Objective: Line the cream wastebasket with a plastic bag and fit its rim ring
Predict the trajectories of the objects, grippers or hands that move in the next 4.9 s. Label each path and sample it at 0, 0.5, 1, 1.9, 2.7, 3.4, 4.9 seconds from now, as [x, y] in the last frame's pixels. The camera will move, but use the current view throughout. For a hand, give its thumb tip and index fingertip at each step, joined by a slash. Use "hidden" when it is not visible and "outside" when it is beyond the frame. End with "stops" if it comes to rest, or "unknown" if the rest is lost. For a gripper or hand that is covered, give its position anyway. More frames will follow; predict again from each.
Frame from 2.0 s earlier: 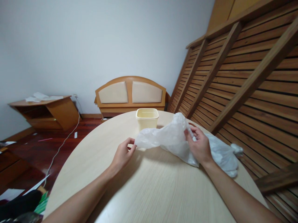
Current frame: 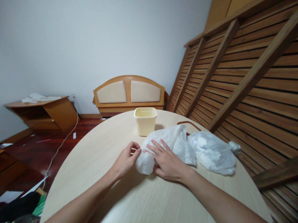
white translucent plastic bag: [170, 141] [172, 144] [174, 144] [179, 144] [182, 138] [182, 146] [178, 151]
cream wastebasket: [145, 121] [145, 121] [145, 121] [145, 121] [145, 121] [154, 121] [160, 123]
left hand: [143, 151]/[141, 150] [137, 163]/[145, 156] [145, 161]/[144, 152] [137, 159]/[139, 157] [136, 119]/[136, 112] [149, 132]/[150, 133] [151, 137]/[152, 137]
right hand: [155, 168]/[144, 152] [150, 172]/[147, 153] [150, 171]/[146, 150] [158, 160]/[155, 155] [169, 115]/[165, 111] [164, 119]/[160, 115] [169, 126]/[174, 119]

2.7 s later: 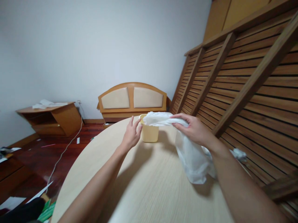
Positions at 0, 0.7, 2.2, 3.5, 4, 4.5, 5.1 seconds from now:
white translucent plastic bag: [185, 146] [186, 153] [182, 157] [183, 152] [179, 155] [184, 152] [171, 154]
cream wastebasket: [149, 130] [159, 130] [164, 132] [163, 133] [163, 136] [160, 134] [162, 133]
left hand: [142, 126]/[141, 120] [154, 139]/[155, 140] [156, 144]/[157, 144] [169, 149]/[171, 149] [160, 139]/[160, 137] [178, 161]/[181, 158] [153, 134]/[154, 135]
right hand: [172, 124]/[169, 120] [168, 127]/[164, 123] [172, 134]/[177, 127] [174, 132]/[172, 129] [171, 133]/[169, 127] [171, 132]/[170, 126] [167, 132]/[168, 121]

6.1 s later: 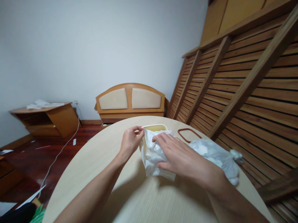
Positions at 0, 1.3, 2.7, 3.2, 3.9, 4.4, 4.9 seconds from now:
white translucent plastic bag: [156, 155] [170, 161] [170, 162] [170, 161] [170, 162] [172, 161] [166, 156]
cream wastebasket: [153, 136] hidden hidden hidden hidden [156, 147] hidden
left hand: [145, 129]/[145, 132] [153, 133]/[153, 133] [150, 129]/[146, 133] [145, 130]/[141, 130] [152, 132]/[155, 131] [154, 137]/[155, 130] [143, 132]/[146, 132]
right hand: [160, 161]/[153, 145] [169, 129]/[170, 131] [163, 132]/[162, 135] [165, 130]/[164, 134] [164, 130]/[164, 137] [162, 131]/[160, 137] [174, 135]/[169, 131]

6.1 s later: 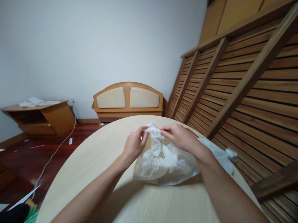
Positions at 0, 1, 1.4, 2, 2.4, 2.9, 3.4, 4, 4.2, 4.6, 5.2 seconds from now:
white translucent plastic bag: [163, 159] [165, 154] [166, 153] [166, 157] [160, 152] [148, 144] [149, 142] [150, 145] [151, 146] [156, 145] [156, 157]
cream wastebasket: [153, 147] hidden hidden [155, 145] [152, 141] [143, 140] [143, 141] [146, 140] [147, 141] [153, 140] [154, 146]
left hand: [148, 133]/[150, 130] [145, 132]/[143, 137] [138, 132]/[138, 131] [148, 139]/[151, 132] [140, 136]/[145, 136] [133, 135]/[136, 136] [133, 135]/[136, 137] [136, 133]/[139, 133] [138, 133]/[141, 132] [143, 134]/[147, 133] [151, 135]/[150, 127]
right hand: [159, 131]/[156, 134] [167, 126]/[165, 129] [167, 125]/[165, 130] [163, 128]/[160, 136] [169, 122]/[167, 127] [171, 125]/[169, 128] [176, 123]/[175, 119] [162, 129]/[159, 125] [165, 134]/[162, 129] [168, 124]/[166, 122] [162, 132]/[160, 134]

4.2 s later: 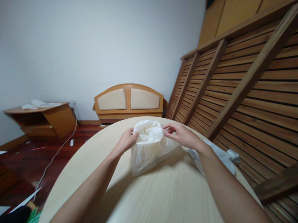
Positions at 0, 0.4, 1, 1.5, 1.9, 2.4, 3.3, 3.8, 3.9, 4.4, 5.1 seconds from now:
white translucent plastic bag: [152, 146] [156, 146] [157, 158] [156, 162] [156, 164] [158, 167] [156, 167] [162, 158] [163, 156] [165, 156] [168, 151]
cream wastebasket: [148, 141] [153, 141] [154, 147] [154, 150] [152, 153] [152, 155] [152, 154] [157, 143] [157, 142] [157, 142] [158, 137]
left hand: [138, 133]/[141, 133] [143, 135]/[147, 134] [152, 136]/[151, 127] [148, 138]/[153, 135] [150, 141]/[156, 136] [150, 142]/[156, 137] [151, 138]/[153, 137] [151, 142]/[146, 126] [150, 142]/[147, 129] [157, 148]/[158, 141] [162, 160]/[163, 147]
right hand: [165, 134]/[162, 130] [168, 124]/[167, 123] [162, 133]/[160, 135] [163, 139]/[161, 144] [161, 140]/[160, 146] [162, 143]/[156, 145] [158, 140]/[149, 134] [168, 133]/[163, 136] [169, 132]/[164, 135] [168, 130]/[164, 132] [169, 126]/[167, 130]

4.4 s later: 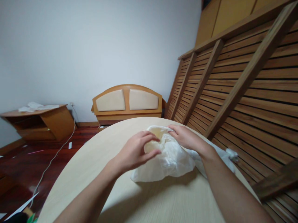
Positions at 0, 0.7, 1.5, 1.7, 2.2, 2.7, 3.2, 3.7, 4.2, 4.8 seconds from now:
white translucent plastic bag: [165, 157] [168, 151] [161, 151] [160, 151] [163, 153] [163, 152] [160, 150] [158, 151] [154, 151] [151, 143]
cream wastebasket: [156, 142] [158, 138] [154, 138] [154, 136] [156, 138] [158, 140] [159, 142] [155, 137] [151, 136] [151, 137]
left hand: [157, 149]/[158, 142] [162, 161]/[163, 148] [156, 149]/[160, 148] [155, 148]/[158, 146] [160, 152]/[164, 151] [165, 161]/[169, 159] [165, 162]/[172, 161] [157, 152]/[168, 149] [151, 144]/[159, 141] [149, 142]/[135, 126]
right hand: [168, 131]/[164, 133] [168, 126]/[167, 131] [167, 139]/[166, 128] [170, 137]/[166, 128] [164, 134]/[166, 121] [163, 138]/[164, 123] [174, 137]/[168, 120] [168, 137]/[167, 124] [159, 145]/[154, 139] [154, 143]/[162, 119]

